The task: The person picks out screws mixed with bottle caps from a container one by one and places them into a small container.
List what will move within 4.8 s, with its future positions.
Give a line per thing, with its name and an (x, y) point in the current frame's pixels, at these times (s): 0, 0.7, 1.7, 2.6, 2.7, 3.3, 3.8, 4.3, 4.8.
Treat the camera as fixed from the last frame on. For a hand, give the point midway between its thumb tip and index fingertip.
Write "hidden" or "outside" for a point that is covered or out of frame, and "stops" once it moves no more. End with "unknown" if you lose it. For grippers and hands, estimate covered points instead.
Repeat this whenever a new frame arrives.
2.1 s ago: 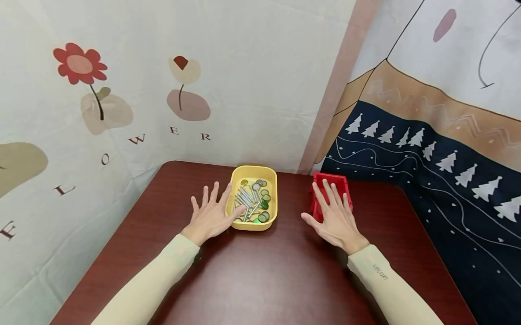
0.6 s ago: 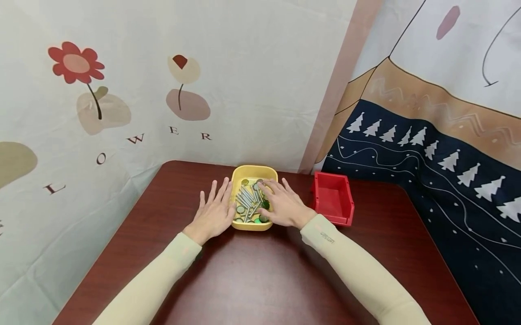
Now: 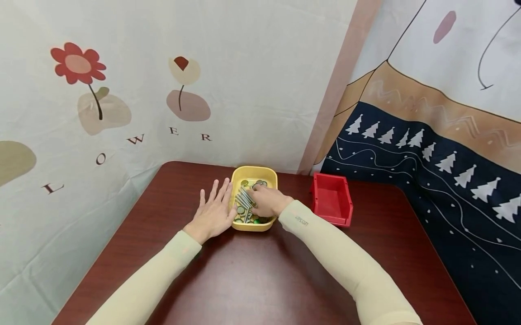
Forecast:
long silver screw: hidden hidden hidden (261, 189) (263, 188) (276, 184) (295, 186) (312, 185) (325, 187)
right hand: (241, 201) (237, 197) (246, 198) (252, 194) (251, 192) (265, 186) (283, 183) (301, 181) (314, 181)

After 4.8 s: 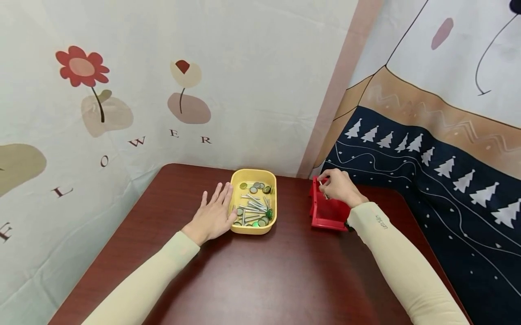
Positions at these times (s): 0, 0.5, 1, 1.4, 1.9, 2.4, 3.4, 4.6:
right hand: (313, 184) (314, 190) (314, 195) (312, 191) (307, 182) (281, 183) (242, 193) (241, 199)

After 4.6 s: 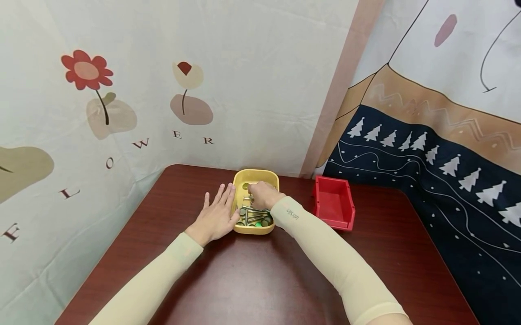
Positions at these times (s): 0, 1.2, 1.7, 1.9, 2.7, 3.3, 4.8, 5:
long silver screw: hidden hidden hidden (252, 201) (255, 198) (259, 196) (281, 201) (286, 201)
right hand: (243, 199) (247, 206) (248, 205) (248, 204) (246, 200) (249, 199) (269, 196) (273, 194)

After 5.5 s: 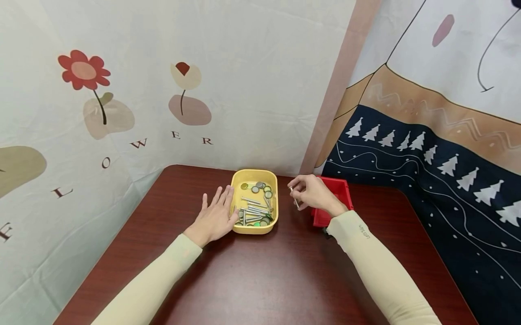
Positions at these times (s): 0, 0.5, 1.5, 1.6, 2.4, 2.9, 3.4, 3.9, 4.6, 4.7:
long silver screw: (295, 199) (308, 196) (325, 199) (326, 200) (319, 207) (319, 207) hidden hidden hidden hidden
right hand: (283, 192) (296, 188) (315, 190) (316, 191) (316, 195) (311, 187) (293, 183) (269, 191) (246, 202) (243, 204)

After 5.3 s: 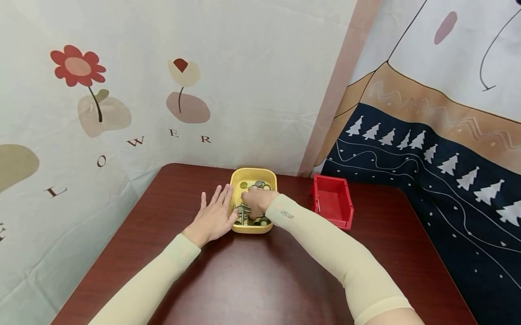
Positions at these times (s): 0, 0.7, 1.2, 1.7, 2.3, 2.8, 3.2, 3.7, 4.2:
long silver screw: hidden hidden hidden (252, 195) (257, 197) (266, 200) (270, 197) (282, 197) (299, 194)
right hand: (242, 210) (245, 210) (250, 202) (244, 198) (245, 197) (252, 197) (255, 196) (268, 193) (285, 190)

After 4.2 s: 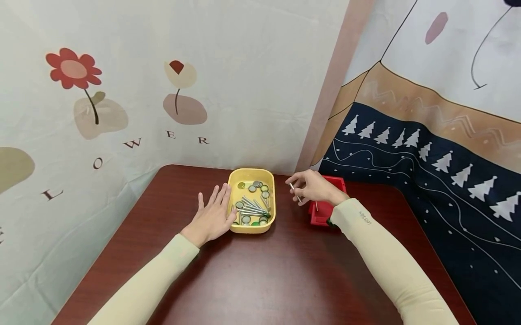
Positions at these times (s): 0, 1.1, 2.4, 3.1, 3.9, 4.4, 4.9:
long silver screw: (296, 193) (322, 190) (321, 200) stops
right hand: (282, 189) (310, 185) (313, 186) (293, 182) (263, 187) (245, 197) (236, 204)

